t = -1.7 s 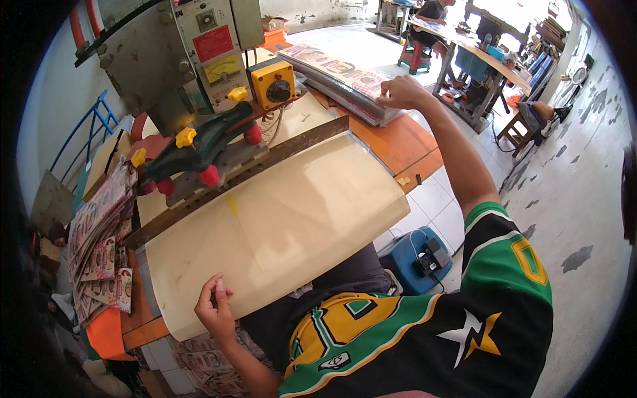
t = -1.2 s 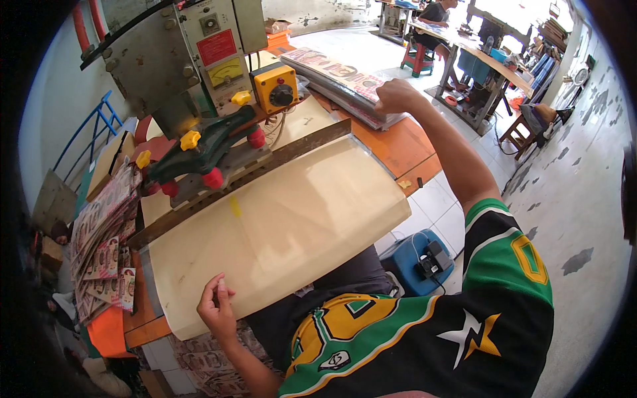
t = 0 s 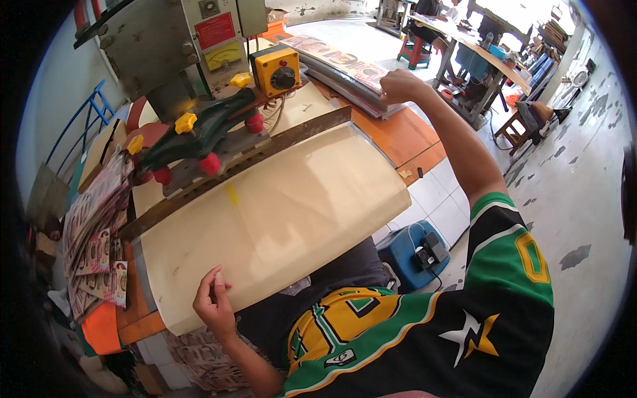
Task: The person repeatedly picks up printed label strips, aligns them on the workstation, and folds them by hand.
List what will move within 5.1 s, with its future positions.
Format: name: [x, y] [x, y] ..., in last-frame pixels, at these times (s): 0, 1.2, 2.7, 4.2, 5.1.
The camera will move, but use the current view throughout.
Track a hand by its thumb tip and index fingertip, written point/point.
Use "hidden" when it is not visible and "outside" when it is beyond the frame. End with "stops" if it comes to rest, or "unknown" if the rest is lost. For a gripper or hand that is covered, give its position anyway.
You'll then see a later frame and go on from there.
long printed food label strip: [339, 60] [348, 58] [352, 61] [426, 52] [257, 206]
left hand: [218, 277]/[219, 269] [216, 277]/[216, 269] [217, 277]/[218, 270] [218, 276]/[219, 268] [143, 300]/[138, 291]
right hand: [386, 98]/[393, 94] [397, 75]/[395, 72] [407, 78]/[408, 76] [470, 134]/[462, 124] [377, 144]/[361, 136]

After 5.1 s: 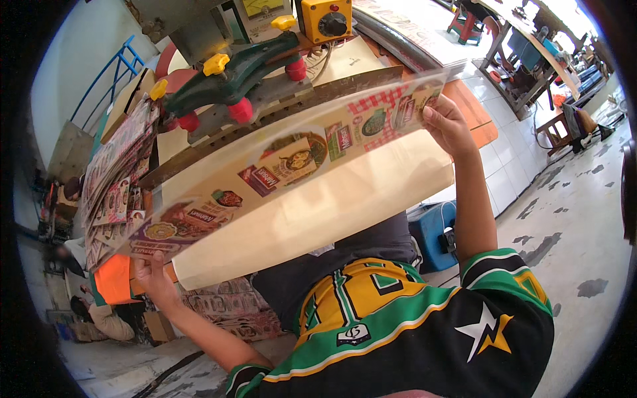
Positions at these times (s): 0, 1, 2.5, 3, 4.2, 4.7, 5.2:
long printed food label strip: [289, 160] [307, 186] [300, 167] [290, 147] [285, 146] stops
left hand: [157, 252]/[153, 243] [133, 246]/[141, 235] [177, 224]/[179, 218] [181, 197]/[181, 189] [177, 192]/[177, 186] stops
right hand: [428, 112]/[410, 100] [409, 100]/[391, 95] [405, 120]/[402, 116] [384, 106]/[382, 100] [384, 103]/[383, 99] stops

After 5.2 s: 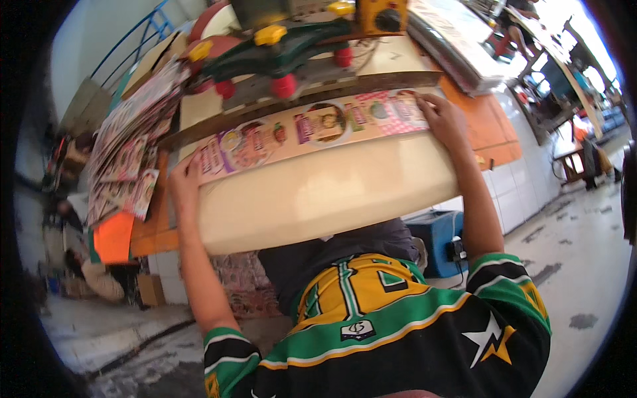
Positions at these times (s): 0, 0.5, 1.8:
left hand: [197, 156]/[197, 149] [193, 157]/[195, 150] [196, 187]/[195, 173]
right hand: [420, 99]/[420, 97] [419, 103]/[418, 99] [427, 113]/[423, 108]

